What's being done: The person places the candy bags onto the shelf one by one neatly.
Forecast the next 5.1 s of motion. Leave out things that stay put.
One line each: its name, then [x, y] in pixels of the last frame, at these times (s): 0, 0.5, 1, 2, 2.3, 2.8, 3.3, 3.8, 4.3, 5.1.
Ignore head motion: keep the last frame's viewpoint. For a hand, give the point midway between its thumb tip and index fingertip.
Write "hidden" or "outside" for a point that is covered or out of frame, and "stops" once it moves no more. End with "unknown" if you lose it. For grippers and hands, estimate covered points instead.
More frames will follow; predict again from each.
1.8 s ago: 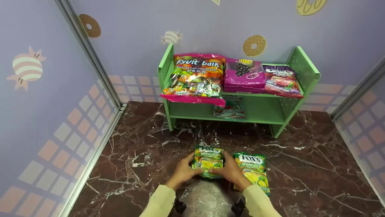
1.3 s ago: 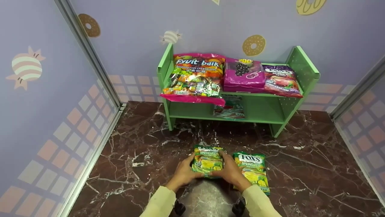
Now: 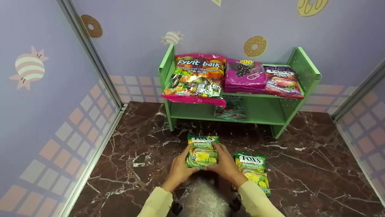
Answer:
green Fox's candy bag: [202, 151] [200, 148] [198, 143] [196, 135] [195, 133] [195, 130] [195, 127] [196, 126] [197, 125] [198, 122]
left hand: [192, 153] [191, 149] [189, 145] [186, 137] [187, 135] [187, 131] [187, 128] [188, 126] [189, 124] [188, 121]
right hand: [206, 151] [203, 147] [202, 143] [199, 135] [200, 133] [199, 129] [200, 128] [201, 127] [209, 128] [225, 138]

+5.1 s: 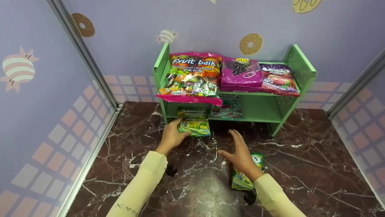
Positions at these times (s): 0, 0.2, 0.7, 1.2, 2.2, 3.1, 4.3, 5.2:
green Fox's candy bag: [194, 122] [194, 122] [194, 119] [195, 118] [195, 115] [195, 111] [195, 108] [194, 108]
left hand: [185, 121] [185, 120] [185, 118] [186, 116] [186, 112] [186, 110] [185, 106] [195, 113]
right hand: [222, 137] [230, 140] [241, 150] [244, 162] [247, 172] stops

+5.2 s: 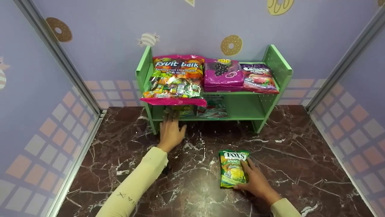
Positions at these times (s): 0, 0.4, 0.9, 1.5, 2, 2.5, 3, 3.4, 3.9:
left hand: [181, 115] [191, 123] [199, 130] [206, 144] [210, 155] [216, 160] [220, 163] [222, 165] [224, 170]

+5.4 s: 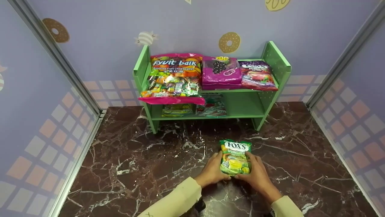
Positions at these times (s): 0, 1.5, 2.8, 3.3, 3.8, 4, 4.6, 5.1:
green Fox's candy bag: [235, 157] [239, 144] [244, 133] [244, 129] [244, 126] [244, 125] [244, 122] [244, 120]
left hand: [223, 161] [227, 147] [231, 135] [231, 131] [232, 128] unknown
right hand: [239, 160] [242, 147] [245, 136] [246, 132] [247, 129] [246, 128] [247, 125] [246, 122]

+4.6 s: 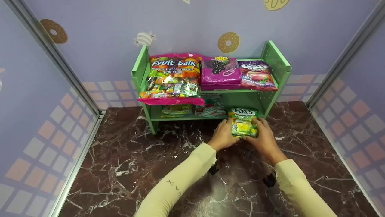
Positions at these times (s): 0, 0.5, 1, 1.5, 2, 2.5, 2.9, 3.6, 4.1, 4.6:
green Fox's candy bag: [244, 122] [243, 120] [243, 119] [242, 117] [242, 114] [241, 112] [241, 110] [241, 107] stops
left hand: [233, 124] [234, 120] [234, 119] [230, 121] [224, 128] [221, 140] [215, 147] [205, 156] [198, 161] [196, 163]
right hand: [246, 125] [246, 123] [245, 122] [245, 120] [246, 118] [244, 115] [244, 113] [243, 110] stops

